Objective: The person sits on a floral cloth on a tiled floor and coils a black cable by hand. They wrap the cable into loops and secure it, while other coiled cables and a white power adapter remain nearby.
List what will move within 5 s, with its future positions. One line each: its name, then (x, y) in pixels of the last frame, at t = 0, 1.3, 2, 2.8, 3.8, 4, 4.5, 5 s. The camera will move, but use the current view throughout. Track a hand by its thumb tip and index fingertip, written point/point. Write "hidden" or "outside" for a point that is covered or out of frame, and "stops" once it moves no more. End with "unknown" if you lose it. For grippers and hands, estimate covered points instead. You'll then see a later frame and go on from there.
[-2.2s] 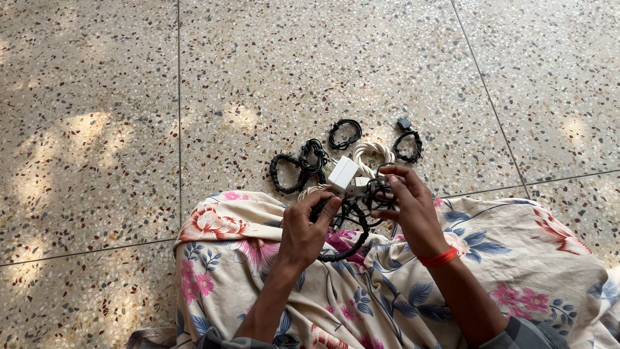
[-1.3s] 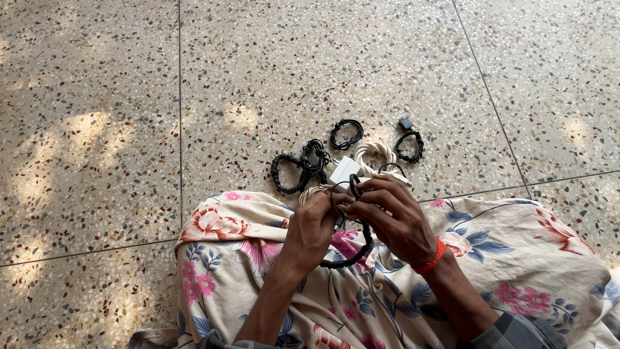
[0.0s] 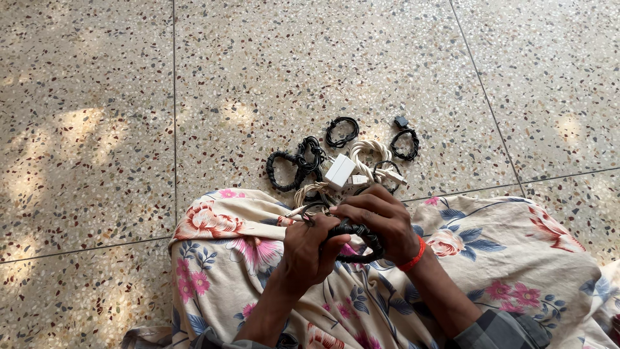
long black cable: (353, 237) (327, 212) (333, 229) (338, 236) (348, 242) (343, 248) (305, 243) (296, 240)
left hand: (347, 235)/(339, 228) (317, 189)/(313, 189) (328, 206)/(319, 195) (336, 206)/(334, 196) (332, 218)/(332, 207) (330, 220)/(332, 208) (287, 221)/(300, 211) (265, 209)/(295, 210)
right hand: (344, 224)/(337, 206) (346, 220)/(356, 196) (357, 223)/(344, 215) (349, 231)/(343, 217) (354, 236)/(343, 231) (351, 224)/(347, 226) (410, 173)/(409, 196) (382, 178)/(373, 197)

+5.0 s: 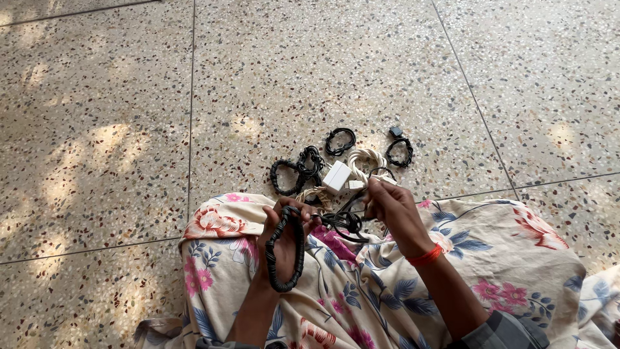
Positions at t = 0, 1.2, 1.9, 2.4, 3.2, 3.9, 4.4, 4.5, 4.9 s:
long black cable: (295, 238) (281, 241) (313, 237) (290, 239) (282, 245) (265, 237) (265, 238) (270, 238) (314, 246)
left hand: (266, 208)/(294, 209) (248, 220)/(255, 224) (316, 220)/(309, 234) (279, 197)/(291, 216) (260, 190)/(287, 216) (245, 193)/(252, 212) (249, 195)/(261, 210) (261, 199)/(270, 207) (325, 220)/(328, 209)
right hand: (376, 181)/(368, 199) (358, 196)/(344, 206) (366, 205)/(350, 195) (379, 182)/(368, 193) (329, 228)/(328, 214) (382, 182)/(383, 179) (351, 205)/(344, 194) (354, 196)/(350, 192) (354, 198)/(345, 194)

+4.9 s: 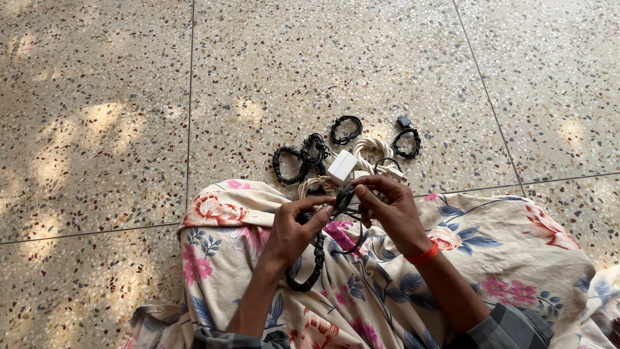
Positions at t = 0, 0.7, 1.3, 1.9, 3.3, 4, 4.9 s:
long black cable: (318, 238) (310, 226) (295, 220) (294, 225) (293, 221) (279, 228) (302, 236)
left hand: (330, 212)/(333, 200) (305, 194)/(306, 194) (261, 182)/(267, 186) (271, 186)/(276, 185) (262, 182)/(265, 187) (271, 188)/(283, 173) (280, 191)/(302, 205)
right hand: (360, 189)/(351, 185) (369, 201)/(372, 201) (370, 207)/(366, 191) (372, 193)/(383, 199) (497, 144)/(473, 168) (495, 141)/(496, 122) (329, 211)/(331, 199)

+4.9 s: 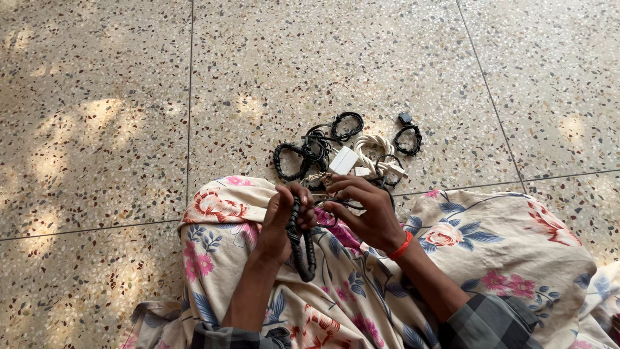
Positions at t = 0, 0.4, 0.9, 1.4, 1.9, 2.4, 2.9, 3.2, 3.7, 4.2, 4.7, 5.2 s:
long black cable: (302, 233) (321, 217) (330, 210) (324, 195) (332, 205) (340, 214) (338, 218) (343, 228) (354, 248) (327, 217) (305, 210) (321, 216)
left hand: (280, 189)/(302, 202) (306, 192)/(307, 178) (321, 197)/(319, 180) (322, 198)/(314, 187) (318, 204)/(323, 191) (340, 208)/(333, 195) (334, 206)/(336, 192) (349, 220)/(339, 205) (361, 245)/(350, 222) (329, 195)/(322, 184) (286, 180)/(280, 182) (314, 190)/(301, 181)
right hand: (329, 208)/(331, 196) (345, 201)/(341, 212) (351, 192)/(348, 183) (322, 215)/(325, 207) (329, 235)/(336, 231) (354, 194)/(357, 187) (354, 203)/(358, 224) (357, 188)/(354, 209) (349, 226)/(356, 232) (326, 235)/(330, 216) (434, 172)/(420, 171) (429, 156)/(424, 169)

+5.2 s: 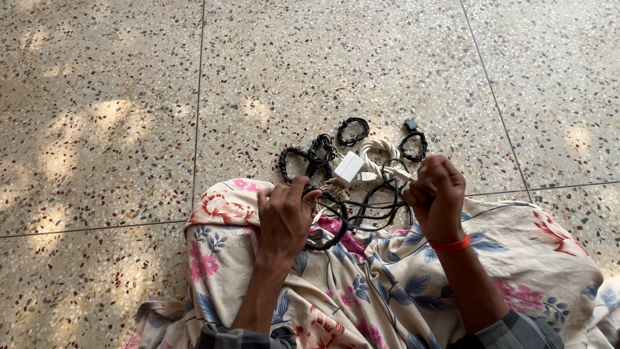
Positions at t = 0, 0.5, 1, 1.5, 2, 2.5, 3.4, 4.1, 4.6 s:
long black cable: (325, 217) (321, 219) (332, 224) (331, 232) (325, 232) (343, 254) (341, 230) (327, 218) (324, 213)
left hand: (319, 191)/(306, 182) (311, 186)/(308, 190) (322, 196)/(316, 198) (318, 195)/(322, 196) (310, 195)/(314, 189) (338, 218)/(340, 207) (325, 196)/(322, 196) (311, 193)/(304, 193) (317, 192)/(308, 188)
right hand: (434, 160)/(429, 173) (342, 219)/(342, 213) (517, 150)/(479, 168) (342, 232)/(352, 209) (334, 222)/(326, 221) (338, 243)/(344, 251) (364, 191)/(369, 189) (318, 236)/(330, 206) (332, 224)/(334, 232)

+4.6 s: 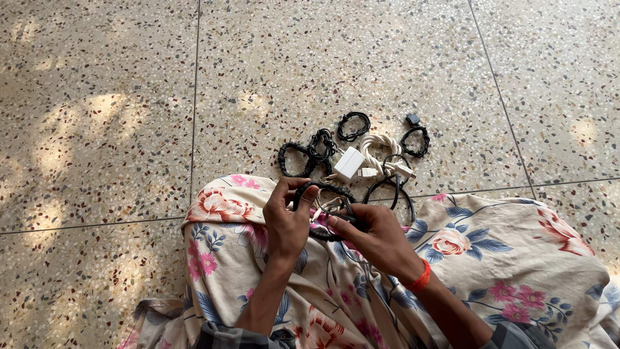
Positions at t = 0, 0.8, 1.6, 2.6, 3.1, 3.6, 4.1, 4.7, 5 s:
long black cable: (325, 209) (359, 237) (356, 249) (349, 237) (325, 208) (333, 208) (336, 208) (344, 214) (345, 214)
left hand: (317, 188)/(308, 184) (359, 213)/(354, 202) (336, 209)/(338, 200) (340, 198)/(336, 189) (321, 190)/(318, 189) (323, 191)/(318, 183) (323, 188)/(319, 183) (326, 188)/(326, 180) (318, 187)/(323, 181)
right hand: (333, 221)/(335, 228) (371, 174)/(378, 169) (338, 217)/(346, 229) (366, 183)/(350, 191) (319, 250)/(327, 203) (324, 226)/(340, 196) (335, 218)/(340, 218) (387, 176)/(364, 194) (394, 172)/(370, 188)

